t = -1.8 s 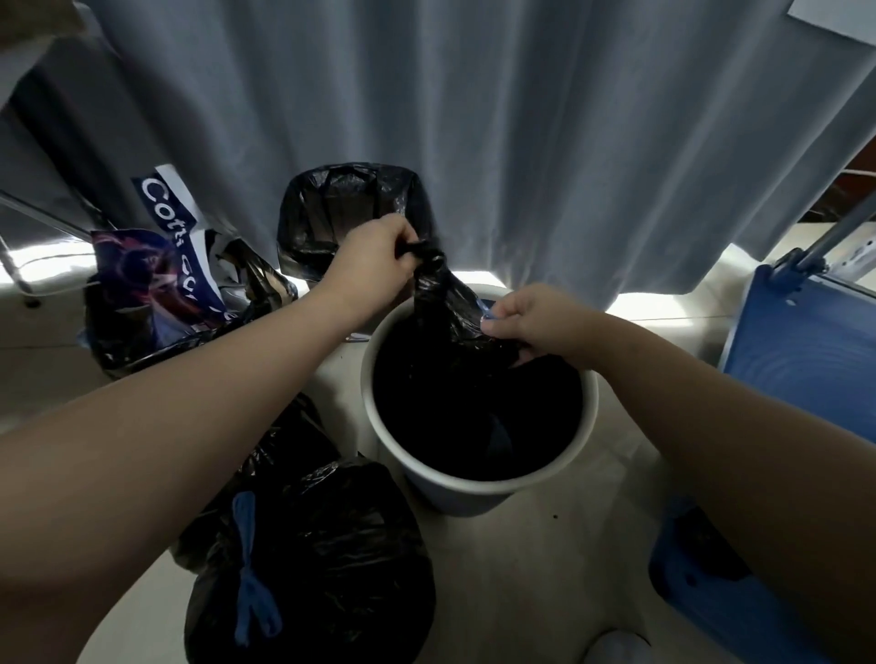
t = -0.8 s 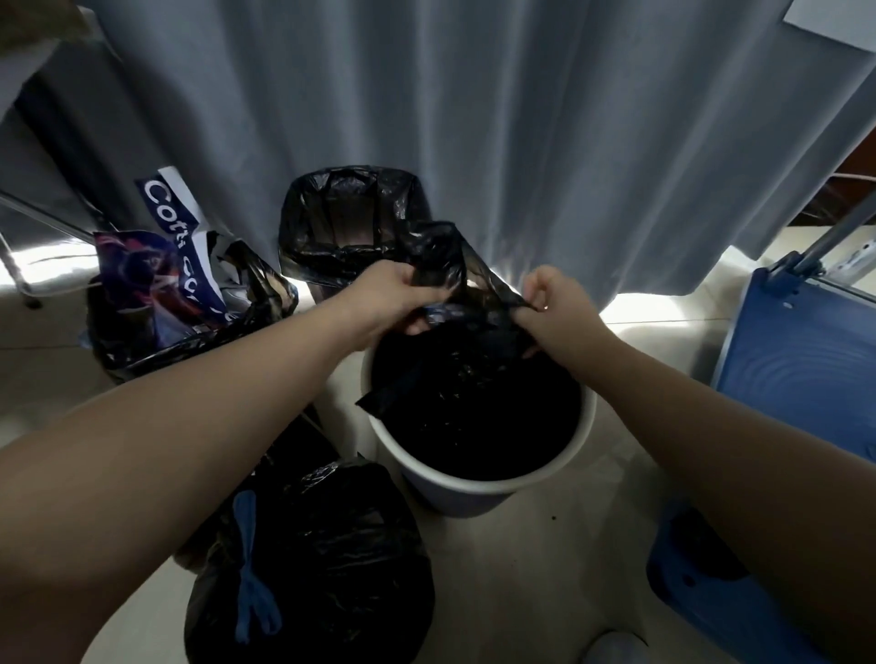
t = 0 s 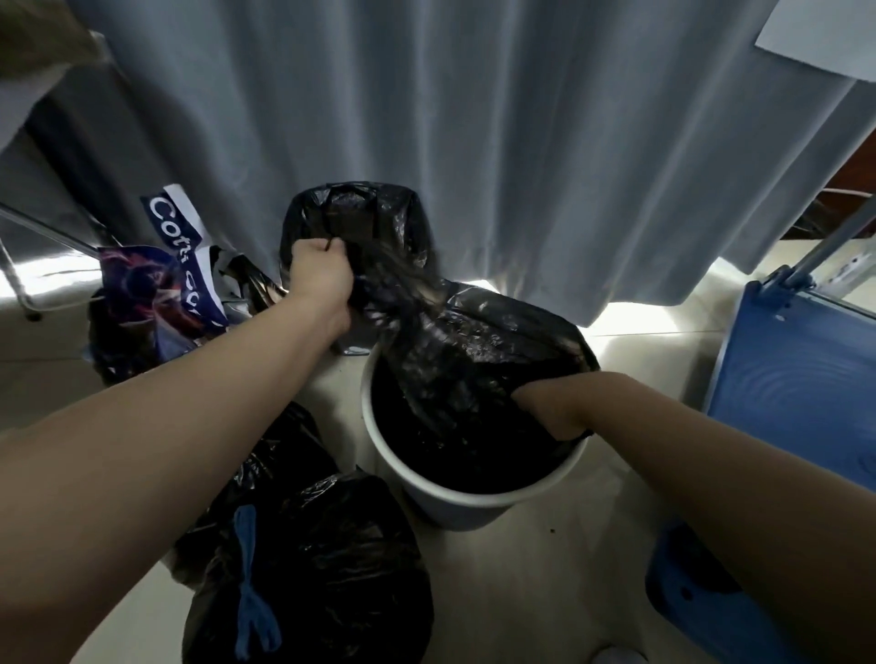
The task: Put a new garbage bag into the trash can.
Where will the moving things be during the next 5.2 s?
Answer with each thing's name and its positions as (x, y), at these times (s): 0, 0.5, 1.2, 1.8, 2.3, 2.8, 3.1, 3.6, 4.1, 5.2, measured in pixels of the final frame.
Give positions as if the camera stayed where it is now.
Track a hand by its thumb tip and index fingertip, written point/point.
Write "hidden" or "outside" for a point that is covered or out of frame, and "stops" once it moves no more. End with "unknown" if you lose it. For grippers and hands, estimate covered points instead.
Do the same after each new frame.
new black garbage bag: (458, 356) (442, 371) (474, 368) (474, 380) (475, 392) (462, 380) (477, 387) (476, 418) (473, 414) (478, 422)
left hand: (341, 236)/(348, 247) (382, 294)/(381, 273) (385, 298)/(405, 307) (395, 369)/(357, 364) (417, 442)/(413, 416) (390, 425)/(394, 406) (411, 376)/(413, 357) (402, 507)/(410, 500) (409, 510)/(405, 503) (351, 426)/(348, 445)
right hand: (529, 425)/(502, 419) (517, 341)/(531, 327) (530, 313)/(540, 305) (569, 373)/(573, 376) (508, 501)/(524, 458) (504, 433)/(490, 402) (520, 389)/(522, 373) (537, 529)/(533, 513) (527, 520)/(517, 522) (586, 444)/(573, 440)

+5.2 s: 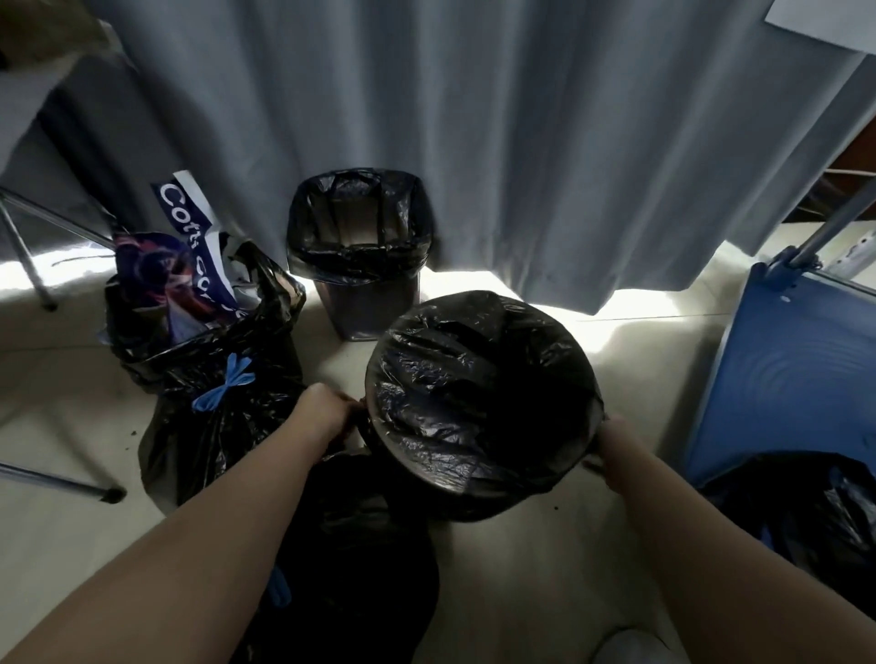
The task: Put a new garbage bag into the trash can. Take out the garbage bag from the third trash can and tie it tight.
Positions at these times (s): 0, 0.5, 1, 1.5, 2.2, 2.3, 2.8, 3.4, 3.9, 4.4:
new black garbage bag: (482, 400) (480, 412) (475, 404) (491, 390) (519, 312) (521, 283) (504, 210) stops
round gray trash can: (479, 427) (479, 427) (479, 427) (482, 425) (511, 351) (512, 323) (497, 255) stops
black rectangular trash can: (208, 349) (208, 349) (208, 349) (208, 349) (208, 349) (208, 349) (208, 349) (208, 349) (195, 357) (185, 293)
full black garbage bag with blue drawstring: (205, 324) (205, 324) (205, 324) (205, 324) (205, 324) (205, 324) (205, 324) (205, 324) (184, 336) (170, 261)
purple Cotti Coffee paper bag: (178, 268) (178, 268) (178, 268) (178, 268) (178, 268) (178, 268) (178, 268) (178, 268) (178, 268) (195, 180)
left hand: (359, 405)/(356, 422) (387, 372)/(389, 340) (430, 356)/(431, 326) (509, 412)/(496, 399) (434, 293)/(417, 271) (422, 300)/(407, 278) (388, 300)/(390, 279) (211, 345)/(215, 314) (149, 385)/(167, 354) (29, 306)/(63, 284)
right hand: (588, 421)/(576, 418) (429, 405)/(429, 353) (467, 353)/(461, 351) (576, 369)/(573, 363) (560, 366)/(558, 345) (536, 337)/(553, 323) (504, 233)/(517, 251) (297, 334)/(305, 340) (242, 318)/(280, 319) (248, 300)/(260, 270)

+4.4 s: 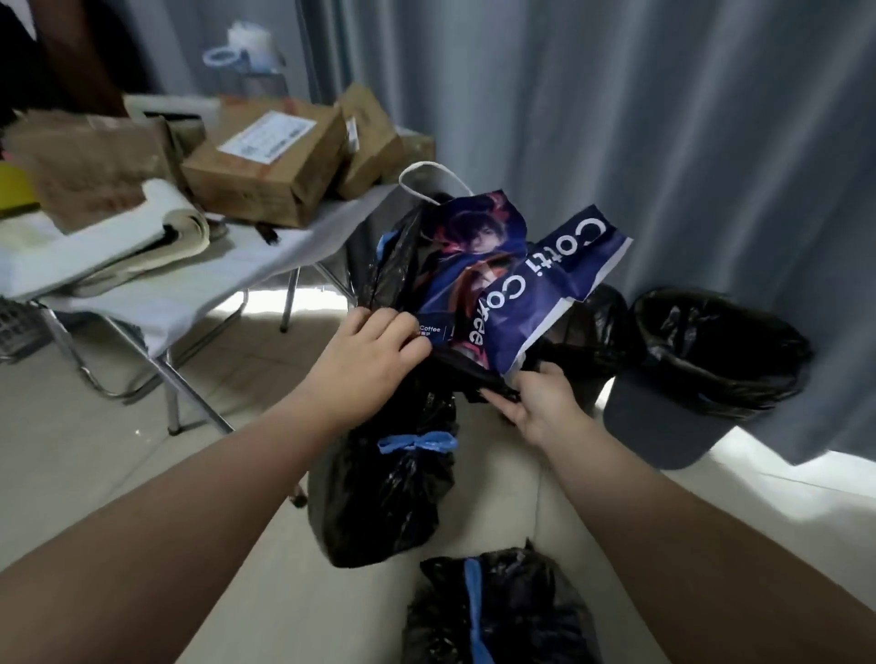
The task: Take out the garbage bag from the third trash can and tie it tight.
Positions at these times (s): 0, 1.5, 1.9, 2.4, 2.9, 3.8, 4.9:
black rectangular trash can: (463, 363) (555, 426) (686, 537) (670, 598) (636, 597) stops
full black garbage bag with blue drawstring: (458, 335) (560, 397) (707, 508) (691, 575) (649, 547) (690, 526) (656, 544)
purple Cotti Coffee paper bag: (495, 281) (572, 313) (712, 417) (704, 509) (664, 516) (677, 482) (660, 507)
left hand: (394, 355)/(411, 342) (489, 357)/(465, 358) (614, 443)/(630, 434) (597, 489)/(601, 508) (589, 478)/(587, 489) (637, 359)/(632, 372) (618, 446)/(586, 447)
right hand: (505, 379)/(514, 356) (659, 381)/(642, 364) (843, 515)/(825, 481) outside (635, 460)/(627, 430) (710, 521)/(688, 504) (680, 463)/(674, 479)

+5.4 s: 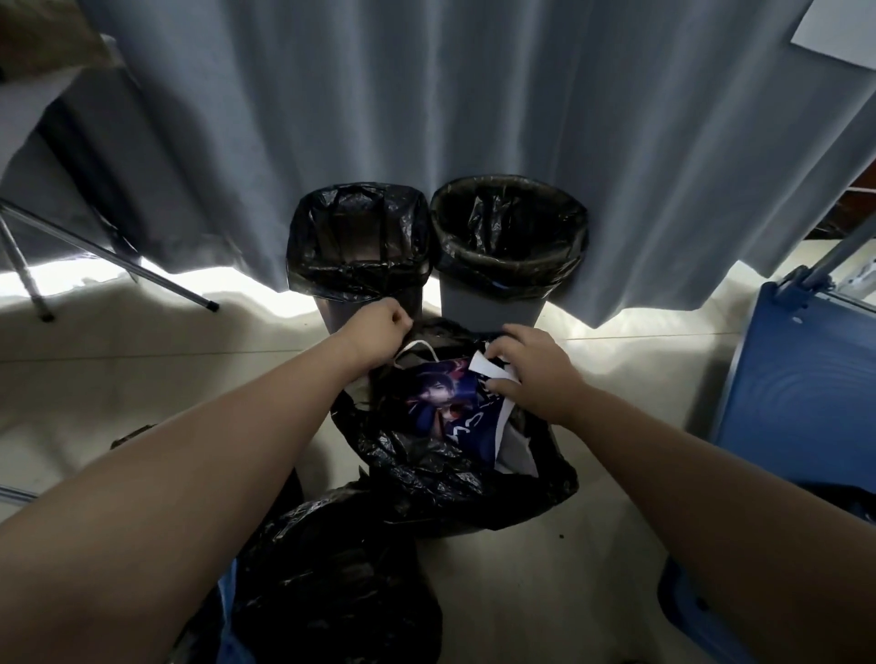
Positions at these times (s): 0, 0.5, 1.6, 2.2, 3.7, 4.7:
full black garbage bag with blue drawstring: (454, 441) (459, 438) (462, 426) (461, 435) (476, 407) (480, 398)
purple Cotti Coffee paper bag: (458, 407) (459, 408) (473, 372) (490, 371) (478, 365) (468, 343)
left hand: (409, 315)/(409, 324) (437, 344)/(432, 347) (518, 459)/(508, 422) (459, 398)/(463, 385) (419, 297)/(383, 280) (356, 240)/(353, 253)
right hand: (483, 384)/(485, 354) (468, 366)/(463, 351) (529, 315)/(552, 315) (601, 384)/(611, 391) (525, 324)/(550, 298) (619, 275)/(604, 280)

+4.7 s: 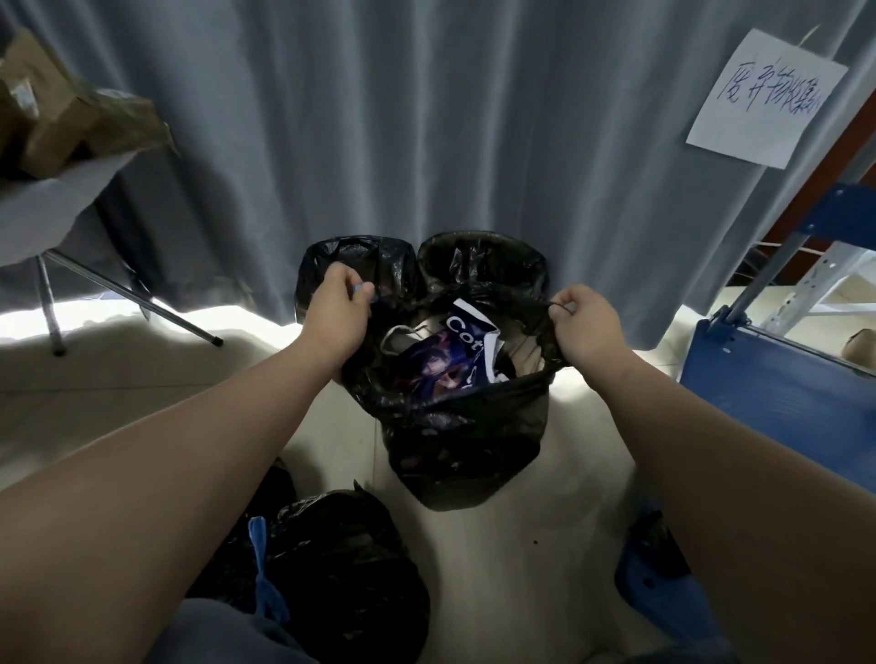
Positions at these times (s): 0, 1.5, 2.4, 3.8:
full black garbage bag with blue drawstring: (458, 397) (435, 385) (392, 393) (417, 415)
purple Cotti Coffee paper bag: (449, 356) (437, 329) hidden hidden
left hand: (365, 278)/(364, 287) (463, 244)/(476, 216) (352, 250)/(374, 254) (329, 246)/(336, 238)
right hand: (558, 304)/(548, 308) (474, 199)/(453, 156) (314, 361)/(348, 285) (399, 374)/(408, 349)

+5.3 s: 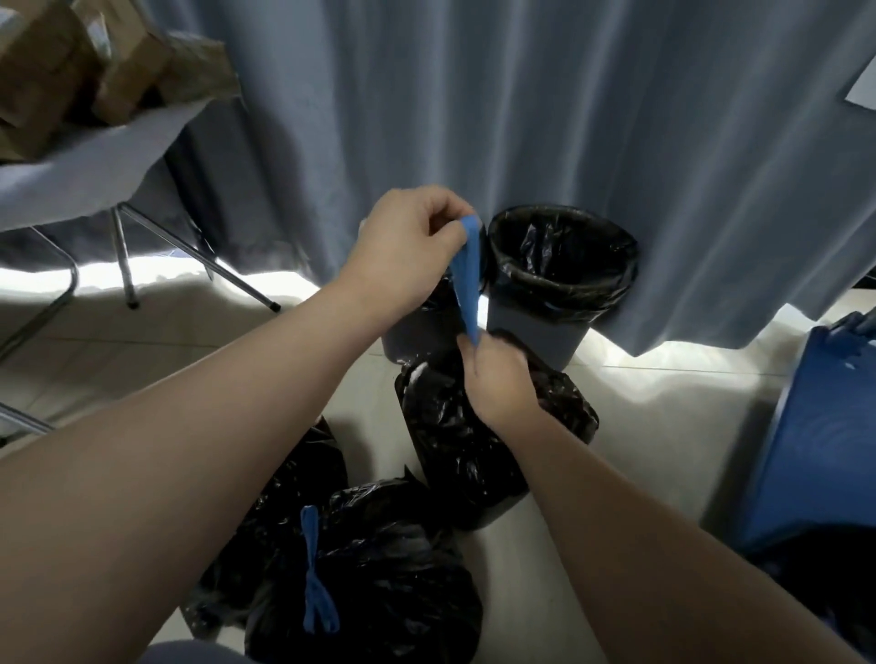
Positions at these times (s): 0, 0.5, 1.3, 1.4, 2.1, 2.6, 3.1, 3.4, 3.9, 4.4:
full black garbage bag with blue drawstring: (486, 422) (526, 441) (492, 418) (491, 417) (499, 431) (510, 433) (520, 435) (530, 433) (548, 435) (553, 428)
left hand: (466, 217)/(477, 225) (427, 152)/(441, 138) (461, 153)/(472, 132) (473, 149)/(481, 142) (556, 195)/(552, 214) (461, 147)/(460, 152) (511, 208)/(481, 226) (496, 266)/(468, 300) (559, 301)/(553, 314) (569, 245)/(593, 236)
right hand: (464, 332)/(466, 349) (493, 313)/(488, 331) (564, 234)/(559, 268) (554, 210)/(533, 249) (541, 169)/(557, 166) (539, 235)/(525, 270) (479, 236)/(486, 299) (530, 250)/(518, 314) (578, 296)/(585, 288) (585, 248)/(588, 250)

